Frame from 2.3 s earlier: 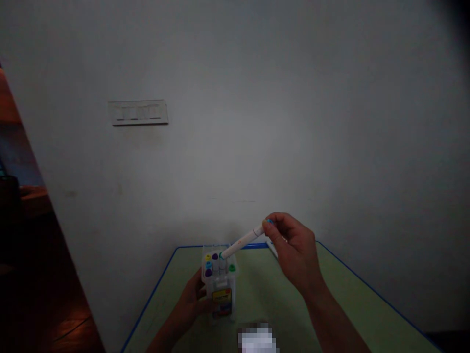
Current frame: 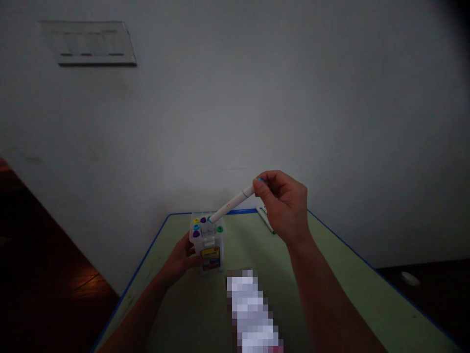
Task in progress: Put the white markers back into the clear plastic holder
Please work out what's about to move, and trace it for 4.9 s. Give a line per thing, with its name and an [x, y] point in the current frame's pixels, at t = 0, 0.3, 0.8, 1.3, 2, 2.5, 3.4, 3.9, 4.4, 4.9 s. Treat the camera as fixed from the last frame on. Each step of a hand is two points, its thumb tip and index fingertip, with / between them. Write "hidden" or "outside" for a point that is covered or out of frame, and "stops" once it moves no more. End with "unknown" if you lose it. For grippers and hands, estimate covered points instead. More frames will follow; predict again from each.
white marker with light blue ends: [234, 202] [235, 201] [233, 201] [232, 201] [229, 204] [229, 205] [227, 208] stops
right hand: [255, 182]/[256, 185] [255, 182]/[255, 185] [254, 181]/[255, 184] [253, 181]/[252, 185] [249, 184]/[249, 189] [247, 187]/[246, 190] [243, 189]/[242, 193] stops

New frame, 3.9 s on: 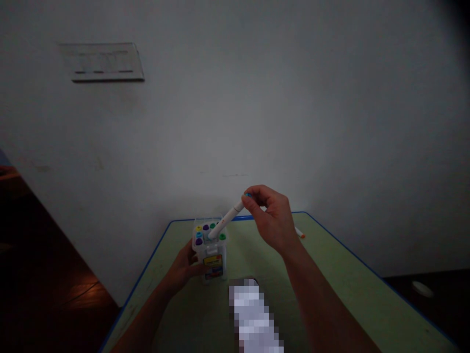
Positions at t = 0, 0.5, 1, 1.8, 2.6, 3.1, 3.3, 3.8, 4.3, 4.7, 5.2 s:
right hand: [244, 198]/[243, 201] [244, 199]/[242, 201] [243, 199]/[242, 202] [243, 200]/[241, 202] [239, 202]/[238, 203] [239, 203]/[236, 205] [238, 202]/[236, 204] [240, 202]/[237, 204] [238, 203]/[237, 205] [237, 204]/[235, 206] [235, 205]/[234, 207]

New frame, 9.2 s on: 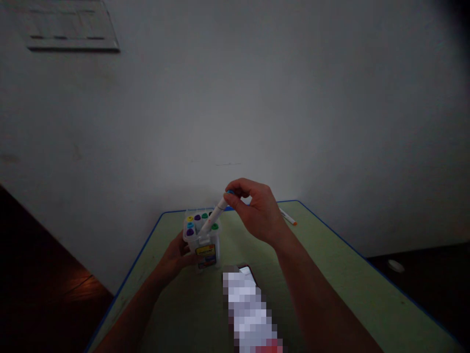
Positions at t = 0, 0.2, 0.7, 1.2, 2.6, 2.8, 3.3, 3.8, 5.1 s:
white marker with light blue ends: [215, 214] [215, 214] [215, 215] [213, 218] [197, 230] [197, 230] [197, 230] hidden hidden
white marker with grey ends: hidden hidden hidden hidden hidden hidden [257, 199] [216, 200] [200, 231]
right hand: [226, 196]/[224, 198] [226, 196]/[225, 198] [225, 196]/[224, 198] [223, 198]/[221, 201] [249, 201]/[250, 199] [269, 217]/[271, 217] [267, 199]/[269, 203] [231, 177]/[229, 178] [210, 216]/[212, 213]

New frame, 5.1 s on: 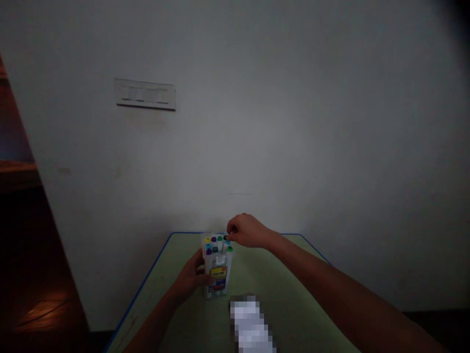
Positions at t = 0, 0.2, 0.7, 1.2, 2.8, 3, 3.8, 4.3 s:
white marker with brown ends: [280, 245] [280, 245] [280, 245] [280, 245] [280, 245] [280, 243] [240, 220] [222, 244]
right hand: [227, 238]/[229, 236] [227, 242]/[227, 241] [222, 242]/[218, 243] [224, 246]/[220, 244] [288, 246]/[287, 246] [287, 256]/[287, 252] [253, 199]/[254, 203] [216, 234]/[216, 237]

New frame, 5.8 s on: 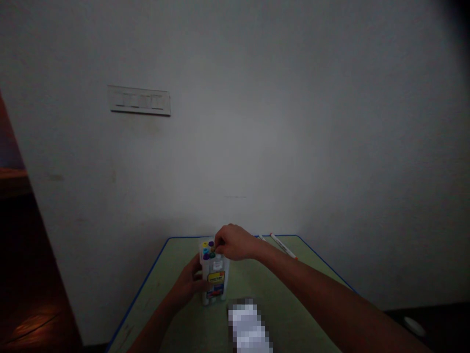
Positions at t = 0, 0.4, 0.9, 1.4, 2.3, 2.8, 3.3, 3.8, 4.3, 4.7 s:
white marker with orange ends: [283, 246] [281, 243] [280, 242] [283, 240] [218, 245] [218, 249] stops
white marker with dark green ends: [269, 246] [269, 246] [269, 246] [269, 246] hidden hidden [267, 246] [277, 242] [280, 243] [260, 230]
right hand: [219, 251]/[215, 251] [233, 236]/[229, 239] [288, 252]/[288, 251] [292, 242]/[293, 243] [218, 236]/[219, 243] [229, 234]/[225, 236] [276, 254]/[278, 254] [277, 249]/[279, 249] [288, 250]/[289, 251] [272, 233]/[271, 239]

